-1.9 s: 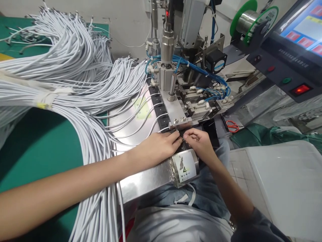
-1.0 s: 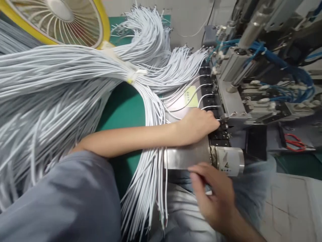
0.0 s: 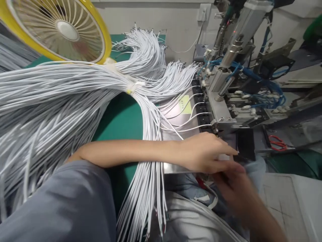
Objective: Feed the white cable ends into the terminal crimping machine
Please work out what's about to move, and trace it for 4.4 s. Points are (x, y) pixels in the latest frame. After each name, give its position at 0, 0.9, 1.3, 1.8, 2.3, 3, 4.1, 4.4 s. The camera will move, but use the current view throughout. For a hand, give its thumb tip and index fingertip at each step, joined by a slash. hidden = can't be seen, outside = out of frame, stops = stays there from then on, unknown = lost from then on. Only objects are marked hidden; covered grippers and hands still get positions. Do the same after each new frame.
white cable: (225, 158) (239, 144) (238, 144) (236, 143) (220, 134) (230, 131) (226, 134) (221, 134)
left hand: (237, 170)/(230, 161) (234, 146)/(237, 151) (231, 146)/(230, 148) (229, 144)/(226, 149) (212, 137)/(208, 140) (220, 139)/(226, 135) (222, 140)/(218, 143) (211, 138)/(210, 139)
right hand: (210, 171)/(206, 170) (240, 148)/(233, 146) (237, 147)/(230, 146) (238, 144)/(230, 149) (226, 133)/(225, 142) (230, 135)/(226, 137) (229, 135)/(224, 141) (225, 133)/(221, 137)

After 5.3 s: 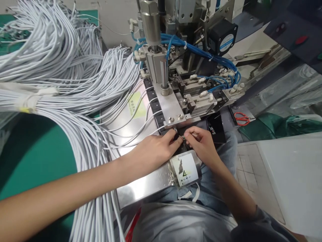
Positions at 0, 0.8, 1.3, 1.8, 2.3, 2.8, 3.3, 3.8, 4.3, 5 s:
white cable: (182, 138) (163, 132) (160, 130) stops
white cable: hidden hidden (189, 162) (185, 151) (183, 146) (184, 147) (185, 139) (182, 137) stops
left hand: (165, 147)/(180, 138) (152, 142)/(157, 140) (184, 167)/(175, 161) (177, 160)/(188, 156) (177, 153)/(182, 154) (174, 153)/(180, 150) (172, 149)/(179, 142) (166, 144)/(178, 136) (165, 146)/(178, 140) (163, 147)/(171, 144)
right hand: (185, 135)/(185, 139) (177, 190)/(175, 188) (177, 189)/(172, 191) (187, 157)/(186, 157) (187, 151)/(180, 150) (187, 151)/(183, 158) (192, 141)/(186, 145) (185, 136)/(185, 139) (184, 137)/(186, 142) (183, 135)/(187, 141)

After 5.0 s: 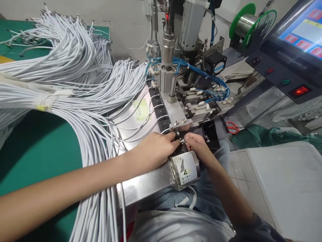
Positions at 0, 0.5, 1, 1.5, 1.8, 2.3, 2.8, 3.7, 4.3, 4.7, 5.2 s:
white cable: (182, 141) (168, 131) (166, 130) (162, 128) stops
white cable: hidden hidden hidden outside (159, 216) (201, 162) (200, 164) (195, 163) (185, 140) stops
left hand: (166, 148)/(173, 146) (161, 138)/(157, 141) (174, 135)/(169, 142) (200, 207)/(200, 204) (201, 210)/(187, 195) (193, 164)/(184, 174) (197, 168)/(198, 167) (190, 165)/(188, 165) (174, 146)/(182, 140) (171, 147)/(183, 139) (170, 147)/(182, 140)

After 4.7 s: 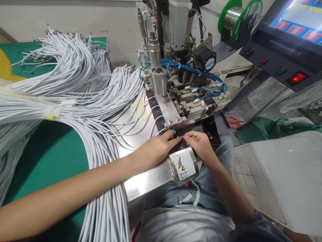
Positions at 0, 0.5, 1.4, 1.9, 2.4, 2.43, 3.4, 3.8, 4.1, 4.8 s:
white cable: (182, 137) (182, 138) (179, 138) (172, 141) (156, 135) (156, 135) (156, 135) (156, 135) (156, 135) hidden
bunch of white cables: (122, 87) (122, 87) (122, 87) (122, 87) (121, 88) (121, 87) (115, 83) (113, 82) (114, 81) (118, 85)
left hand: (169, 146)/(180, 138) (168, 146)/(179, 138) (168, 145)/(176, 142) (159, 148)/(159, 153) (122, 107)/(119, 93) (123, 106)/(117, 91) unknown
right hand: (184, 137)/(183, 140) (184, 137)/(184, 141) (181, 135)/(183, 140) (187, 134)/(189, 141) (171, 157)/(171, 162) (171, 157)/(171, 162) (169, 152)/(170, 159) (170, 151)/(169, 159) (170, 150)/(169, 156) (174, 158)/(172, 160)

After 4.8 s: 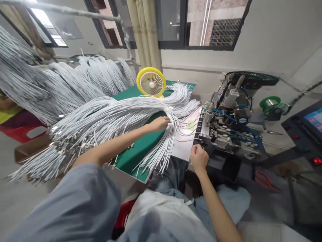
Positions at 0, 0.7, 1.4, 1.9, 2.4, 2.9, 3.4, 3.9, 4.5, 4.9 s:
white cable: hidden (169, 161) (204, 139) (204, 138) (203, 140) (204, 143) (204, 145) (204, 145) (201, 144) (200, 144)
left hand: (167, 125)/(171, 124) (199, 122)/(203, 125) (200, 138)/(202, 141) (200, 137)/(203, 140) (199, 137)/(201, 140) (197, 142)/(198, 144) (196, 142)/(201, 144) (196, 143)/(202, 144) (192, 141)/(191, 143) (191, 141)/(189, 144)
right hand: (194, 147)/(193, 149) (171, 159)/(168, 165) (204, 138)/(204, 139) (204, 137)/(202, 139) (203, 141)/(202, 143) (207, 144)/(205, 144) (206, 144)/(205, 146) (205, 144)/(205, 146) (205, 143)/(205, 146) (206, 143)/(206, 149)

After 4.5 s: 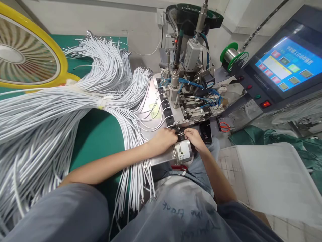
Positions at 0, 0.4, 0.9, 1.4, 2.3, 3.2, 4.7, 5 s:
white cable: (180, 134) (179, 135) (174, 128) (170, 126) stops
white cable: hidden hidden (154, 181) (189, 145) (189, 138) (188, 138) (183, 133) (183, 133)
left hand: (170, 138)/(170, 140) (169, 138)/(168, 142) (165, 132)/(166, 135) (190, 148)/(192, 144) (184, 140)/(188, 139) (187, 141)/(189, 141) (173, 137)/(183, 133) (173, 137)/(181, 133)
right hand: (184, 132)/(184, 134) (184, 130)/(186, 135) (156, 175)/(157, 181) (190, 147)/(190, 148) (193, 137)/(191, 144) (191, 136)/(189, 141) (185, 132)/(184, 134) (184, 131)/(184, 133)

